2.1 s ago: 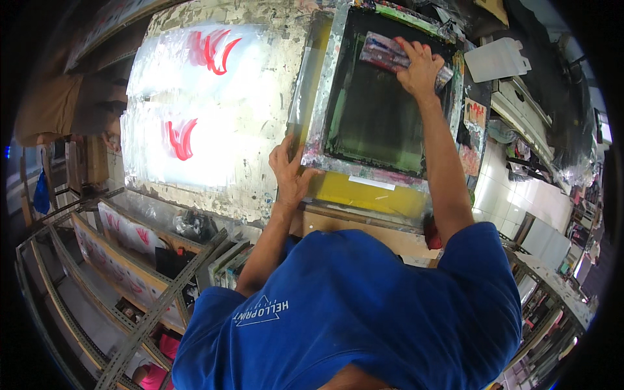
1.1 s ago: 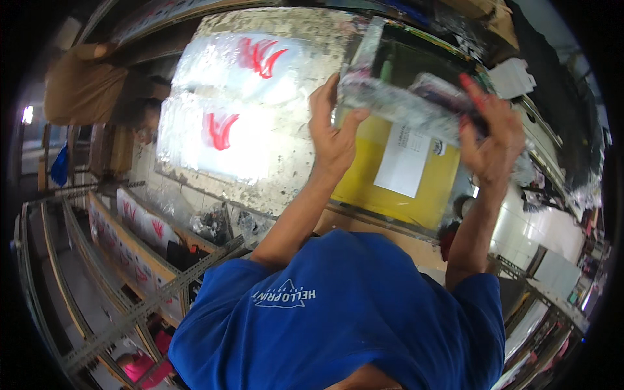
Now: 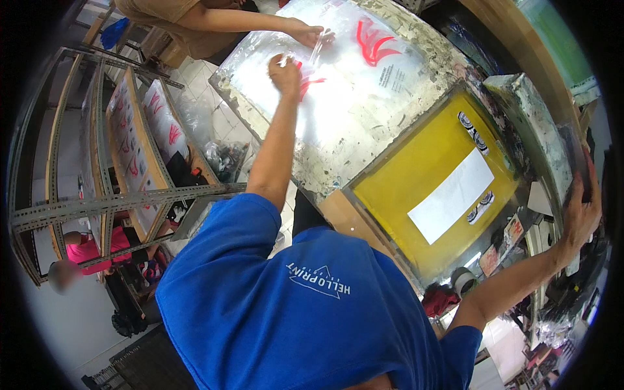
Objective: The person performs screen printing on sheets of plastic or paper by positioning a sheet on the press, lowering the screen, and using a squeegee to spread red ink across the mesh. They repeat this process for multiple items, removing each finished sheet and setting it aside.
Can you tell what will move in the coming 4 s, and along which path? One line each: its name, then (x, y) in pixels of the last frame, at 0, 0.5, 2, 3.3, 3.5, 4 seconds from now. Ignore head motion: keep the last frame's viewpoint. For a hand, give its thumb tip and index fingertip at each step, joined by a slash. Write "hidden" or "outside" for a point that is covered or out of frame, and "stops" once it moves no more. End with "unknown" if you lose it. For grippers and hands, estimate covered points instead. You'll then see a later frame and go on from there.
ink-stained squeegee: (573, 161) (571, 161) (564, 145) (577, 171) hidden hidden
clear plastic sheet with red print: hidden hidden hidden (423, 156) (436, 160) (447, 160)
stack of clear plastic sheets with red print: (290, 86) (285, 86) (357, 50) (367, 59) stops
left hand: (290, 57)/(278, 55) (262, 84)/(245, 72) (341, 47)/(335, 22) (430, 188)/(445, 173) (443, 199)/(458, 185) (456, 195)/(467, 172)

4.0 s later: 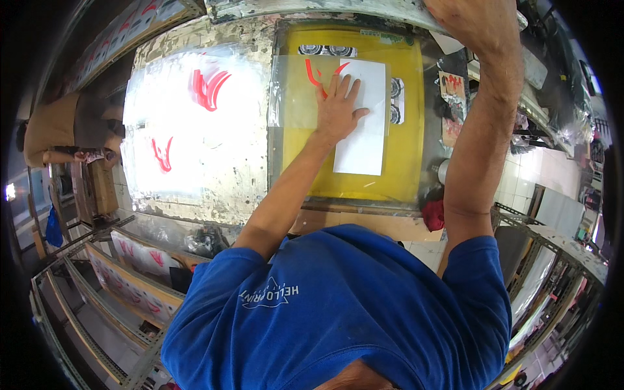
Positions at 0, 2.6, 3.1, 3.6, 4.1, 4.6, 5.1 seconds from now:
screen printing frame: (336, 8) hidden (330, 34) (358, 72) (358, 84) stops
ink-stained squeegee: hidden hidden hidden (370, 98) (365, 128) (360, 74) (361, 13)
clear plastic sheet with red print: (330, 93) (270, 173) (283, 168) hidden hidden hidden hidden
left hand: (366, 111)/(357, 83) (302, 118)/(266, 87) (301, 89)/(234, 72) (302, 128)/(278, 104) (304, 160)/(283, 140) (305, 166)/(285, 148) (302, 166)/(284, 147)

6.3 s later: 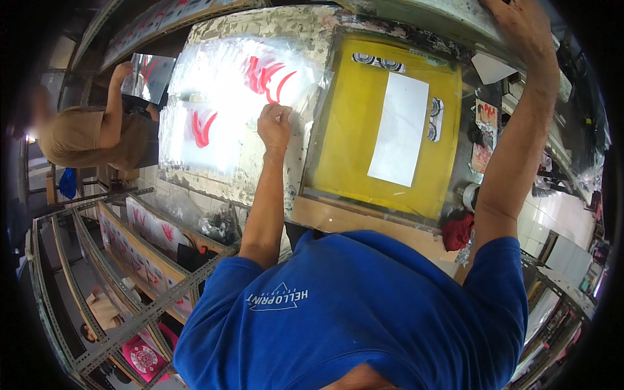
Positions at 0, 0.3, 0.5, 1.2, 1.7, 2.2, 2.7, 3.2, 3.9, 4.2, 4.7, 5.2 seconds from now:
screen printing frame: (444, 19) (443, 26) (445, 25) (445, 28) (428, 63) (405, 100) (401, 103) (408, 101) (454, 36) (451, 23) (448, 25) (443, 23)
ink-stained squeegee: hidden hidden hidden hidden (447, 46) (404, 146) (416, 60) (426, 50) hidden hidden hidden hidden
clear plastic sheet with red print: (283, 93) (342, 109) (370, 112) (375, 102) (389, 110) hidden hidden hidden (306, 95) (178, 137) (178, 137) hidden
clear plastic sheet with red print: hidden hidden hidden hidden hidden hidden hidden hidden hidden (277, 83) (279, 87) (364, 110)
left hand: (289, 110)/(287, 108) (351, 121)/(349, 109) (381, 135)/(383, 117) (394, 125)/(395, 103) (374, 99)/(335, 59) (353, 165)/(330, 138) (352, 170)/(329, 142) (351, 167)/(327, 140) (336, 114)/(328, 98) (295, 109)/(292, 102) (298, 103)/(296, 103) (386, 133)/(391, 111)
right hand: outside outside outside outside (460, 62)/(454, 29) (398, 154)/(394, 124) (411, 65)/(406, 41) (426, 53)/(427, 31) (478, 1)/outside outside outside outside

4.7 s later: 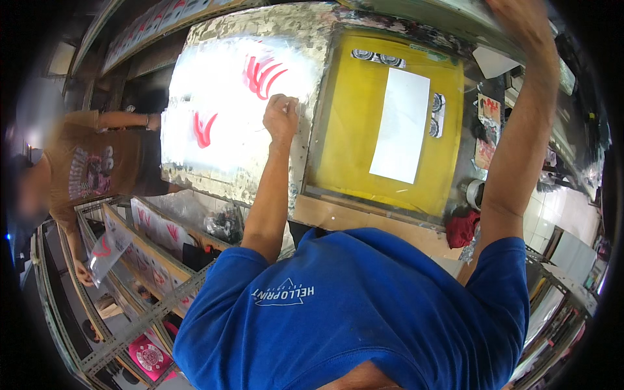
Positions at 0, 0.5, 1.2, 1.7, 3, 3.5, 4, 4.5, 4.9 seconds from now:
screen printing frame: (444, 18) (438, 16) (435, 15) (433, 17) (402, 97) (400, 97) (407, 64) outside (419, 4)
ink-stained squeegee: hidden hidden hidden hidden (411, 90) (413, 29) (433, 73) outside hidden
clear plastic sheet with red print: (278, 86) (364, 107) (376, 99) (376, 98) hidden hidden (258, 99) stops
clear plastic sheet with red print: hidden hidden hidden hidden hidden hidden hidden (273, 82) (348, 115)
left hand: (298, 102)/(295, 101) (387, 130)/(391, 108) (407, 122)/(411, 98) (411, 120)/(413, 94) (347, 165)/(330, 143) (346, 164)/(326, 142) (343, 106)/(313, 83) (292, 107)/(290, 106) (366, 126)/(359, 107)
right hand: outside outside outside outside (409, 101)/(404, 71) (417, 33)/(413, 15) (454, 88)/(441, 52) outside outside

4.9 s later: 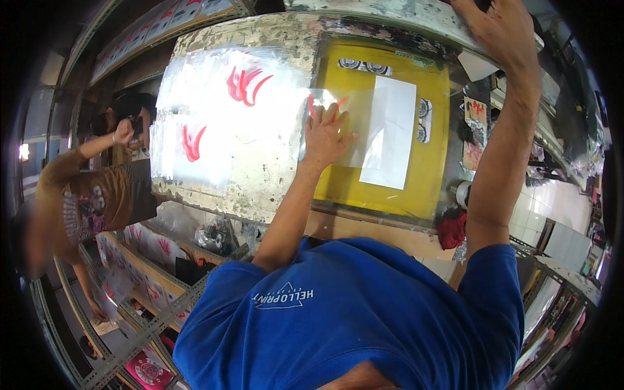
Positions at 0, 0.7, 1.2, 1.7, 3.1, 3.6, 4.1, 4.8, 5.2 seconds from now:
screen printing frame: (409, 14) (398, 14) (393, 19) (397, 99) (394, 95) (408, 23) (421, 14) (417, 21) (417, 28)
ink-stained squeegee: hidden hidden hidden (398, 123) (413, 64) (441, 6) hidden hidden hidden
clear plastic sheet with red print: (336, 125) (367, 104) (366, 105) hidden hidden (150, 176) (150, 176) hidden hidden
clear plastic sheet with red print: hidden hidden hidden hidden hidden (265, 92) (272, 96) (364, 105) (364, 106)
left hand: (354, 134)/(347, 115) (382, 119)/(378, 94) (383, 113)/(378, 88) (347, 157)/(319, 128) (344, 160)/(311, 134) (296, 99)/(283, 86) (284, 114)/(281, 112) (383, 130)/(383, 108) (384, 129)/(384, 106)
right hand: (464, 1)/outside outside (458, 2)/outside (404, 127)/(401, 103) (418, 66)/(413, 39) (466, 29)/outside outside outside outside

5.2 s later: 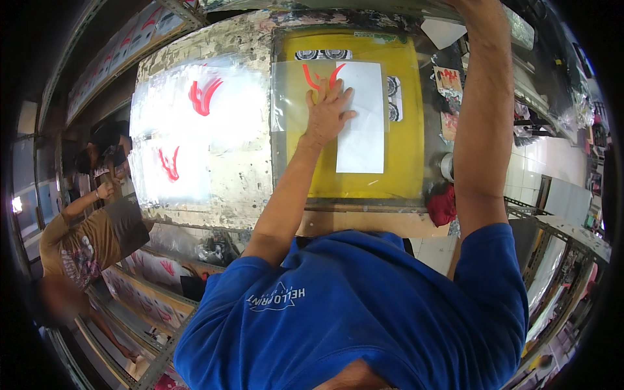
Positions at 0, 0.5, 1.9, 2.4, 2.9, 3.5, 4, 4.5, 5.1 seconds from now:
screen printing frame: (356, 5) (345, 16) (354, 90) (353, 74) outside outside outside (350, 1) (358, 75)
ink-stained squeegee: hidden hidden (357, 17) (370, 65) hidden hidden hidden hidden (353, 91)
clear plastic sheet with red print: (330, 96) (328, 98) hidden (227, 117) (227, 117) hidden hidden hidden hidden
clear plastic sheet with red print: hidden hidden hidden hidden (218, 104) (298, 112) (329, 96) (332, 96) hidden
left hand: (355, 114)/(350, 91) (349, 101)/(335, 72) (315, 171)/(289, 151) (308, 148)/(275, 130) (244, 118)/(233, 111) (321, 123)/(311, 108) (350, 112)/(343, 87) (353, 107)/(344, 83) (313, 131)/(271, 105)
right hand: outside outside (355, 21)/(344, 5) (378, 68)/(365, 38) outside outside outside outside (372, 92)/(359, 62)

